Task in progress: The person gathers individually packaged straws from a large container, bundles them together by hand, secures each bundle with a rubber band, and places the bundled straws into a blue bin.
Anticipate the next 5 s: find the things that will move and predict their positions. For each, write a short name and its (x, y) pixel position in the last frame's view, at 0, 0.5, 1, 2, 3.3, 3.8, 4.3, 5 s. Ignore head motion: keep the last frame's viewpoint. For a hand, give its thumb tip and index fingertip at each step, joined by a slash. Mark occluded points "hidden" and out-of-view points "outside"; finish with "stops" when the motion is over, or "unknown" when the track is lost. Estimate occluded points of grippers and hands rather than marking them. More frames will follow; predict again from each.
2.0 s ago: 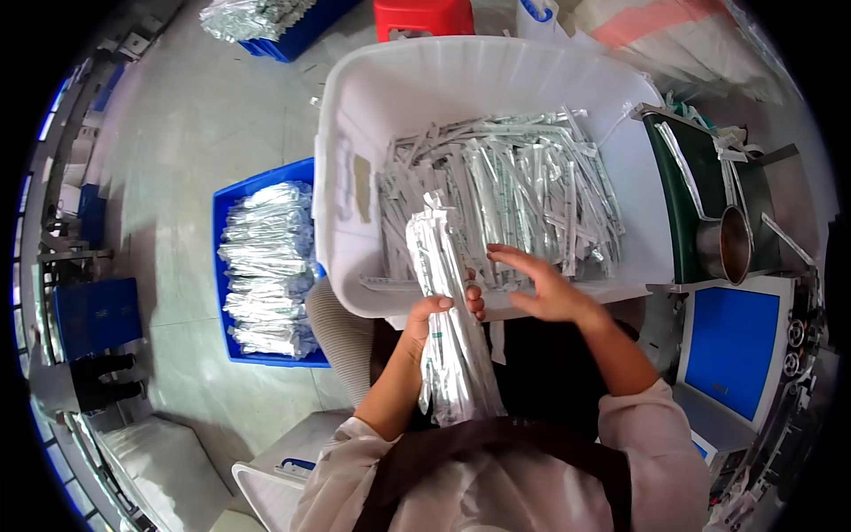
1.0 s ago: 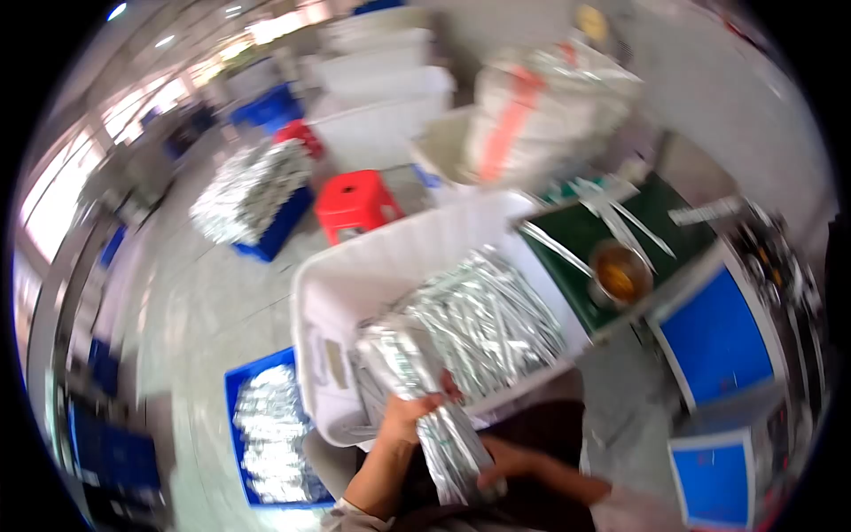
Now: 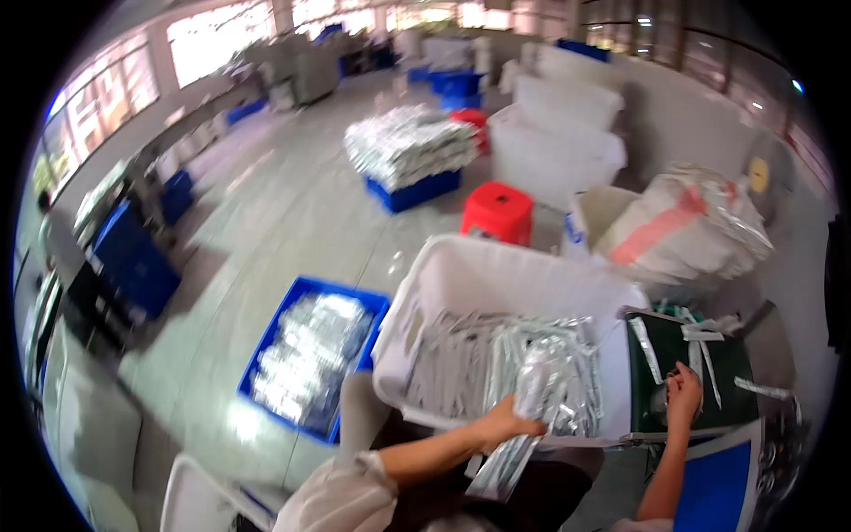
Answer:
bundle of silver-wrapped straws: (523, 420) (482, 413) (432, 424) (459, 420) hidden hidden hidden hidden
bundle of silver-wrapped straws: hidden hidden hidden hidden (445, 367) (445, 368) (475, 377) (466, 407)
left hand: (543, 431)/(547, 403) (495, 431)/(505, 406) (452, 428)/(478, 410) (449, 481)/(466, 459) (445, 373)/(419, 378) (438, 366)/(429, 380) (450, 359)/(461, 367) (462, 405)/(498, 387)
right hand: (673, 382)/(679, 367) (523, 369)/(524, 361) (451, 396)/(465, 345) (460, 412)/(448, 391) (439, 388)/(464, 389) (436, 378)/(451, 383) (474, 380)/(475, 389) (442, 466)/(441, 449)

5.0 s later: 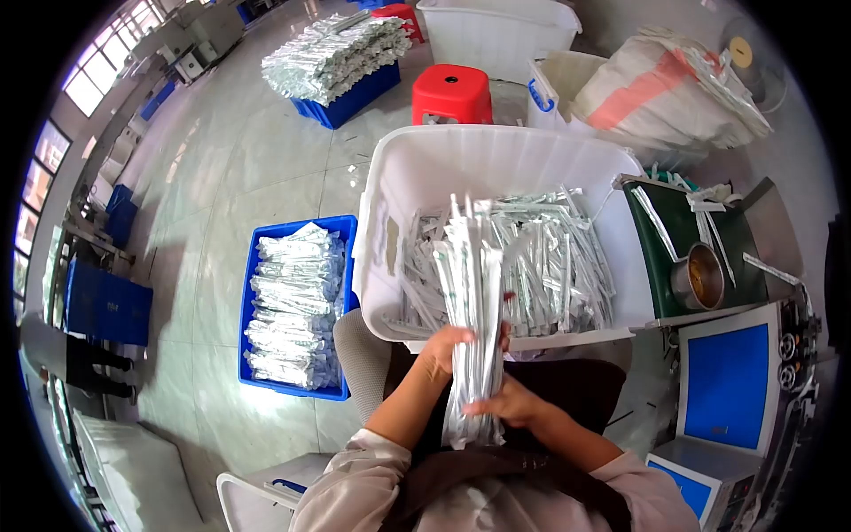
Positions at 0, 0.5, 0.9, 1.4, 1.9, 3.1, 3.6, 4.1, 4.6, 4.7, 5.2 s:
bundle of silver-wrapped straws: (476, 332) (479, 352) (470, 342) (506, 343) (519, 343) (548, 355) (545, 356) (518, 351) (468, 361) (459, 363) (479, 384)
single wrapped straw: hidden (597, 203) (533, 306) hidden hidden hidden hidden hidden hidden hidden hidden
left hand: (472, 337)/(507, 297) (473, 378)/(506, 349) (474, 341)/(496, 318) (497, 357)/(537, 342) (503, 348)/(532, 347) (554, 371)/(570, 338) (556, 368)/(566, 330) (548, 360)/(545, 328) (464, 389)/(503, 349) (457, 376)/(493, 349) (510, 404)/(533, 370)
right hand: (468, 409)/(460, 386) (603, 175)/(582, 169) (529, 298)/(507, 299) (507, 219)/(493, 203) (584, 250)/(558, 223) (702, 280)/(699, 281) (678, 270)/(675, 266) (549, 332)/(548, 327) (562, 298)/(558, 308) (552, 354)/(570, 363) (495, 362)/(476, 302)

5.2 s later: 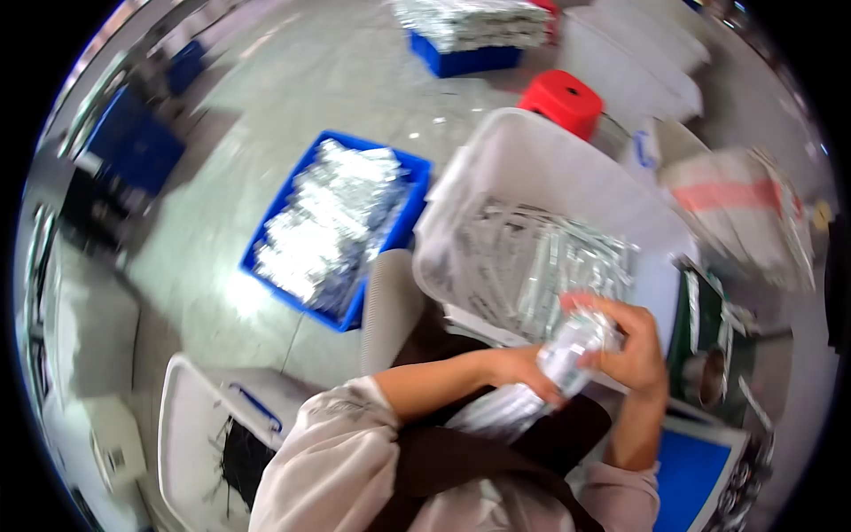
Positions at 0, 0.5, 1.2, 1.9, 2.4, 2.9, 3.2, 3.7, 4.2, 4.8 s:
bundle of silver-wrapped straws: (539, 376) (518, 354) hidden hidden hidden hidden hidden hidden hidden hidden
bundle of silver-wrapped straws: hidden hidden hidden hidden hidden (571, 292) (616, 271) (577, 337) (538, 389) (518, 359)
single wrapped straw: hidden hidden hidden hidden hidden hidden hidden hidden (558, 402) (551, 343)
left hand: (554, 407)/(578, 384) (524, 377)/(545, 370) (360, 179)/(355, 182) (515, 262)/(513, 239) (521, 278)/(525, 254) (521, 282)/(527, 258) (575, 294)/(585, 239) (571, 356)/(597, 353) (560, 376)/(582, 364) (520, 335)/(537, 332)
right hand: (577, 362)/(580, 300) (561, 327)/(543, 280) (542, 305)/(543, 293) (536, 267)/(572, 260) (545, 266)/(566, 267) (563, 281)/(583, 281) (589, 269)/(604, 252) (597, 301)/(618, 252) (563, 307)/(553, 298) (544, 376)/(540, 378)

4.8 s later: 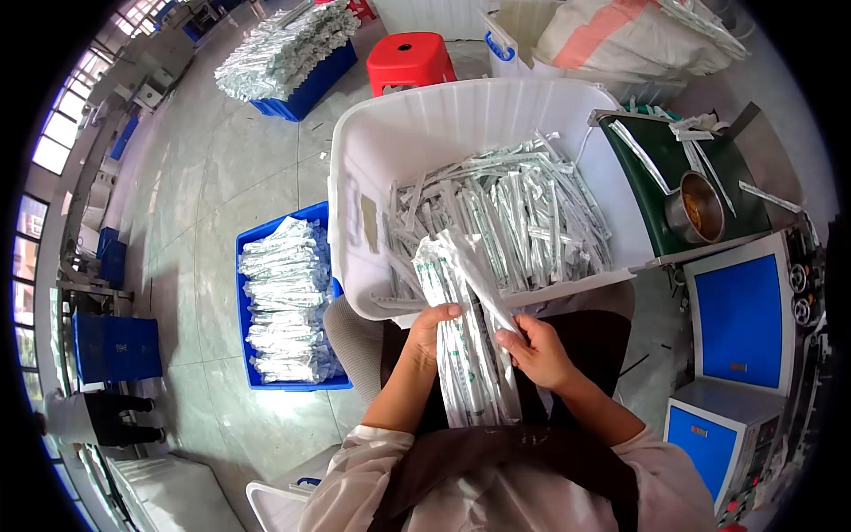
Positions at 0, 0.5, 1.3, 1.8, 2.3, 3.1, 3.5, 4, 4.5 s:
bundle of silver-wrapped straws: (468, 332) (458, 336) (488, 322) (486, 326) (497, 324) (472, 332) (470, 346) (352, 326) hidden
single wrapped straw: (489, 299) (522, 202) hidden hidden hidden hidden hidden hidden hidden
left hand: (454, 311)/(478, 294) (453, 325)/(474, 287) (490, 312)/(505, 282) (489, 323)/(504, 290) (509, 333)/(512, 296) (484, 349)/(517, 312) (504, 348)/(528, 328) (378, 347)/(382, 323) (322, 266)/(300, 262)
right hand: (500, 334)/(502, 336) (517, 201)/(515, 204) (705, 206)/(702, 208) (708, 211)/(711, 210) (521, 296)/(523, 287) (502, 269)/(497, 217) (485, 253)/(478, 171) (398, 332)/(399, 296) (482, 240)/(499, 233)

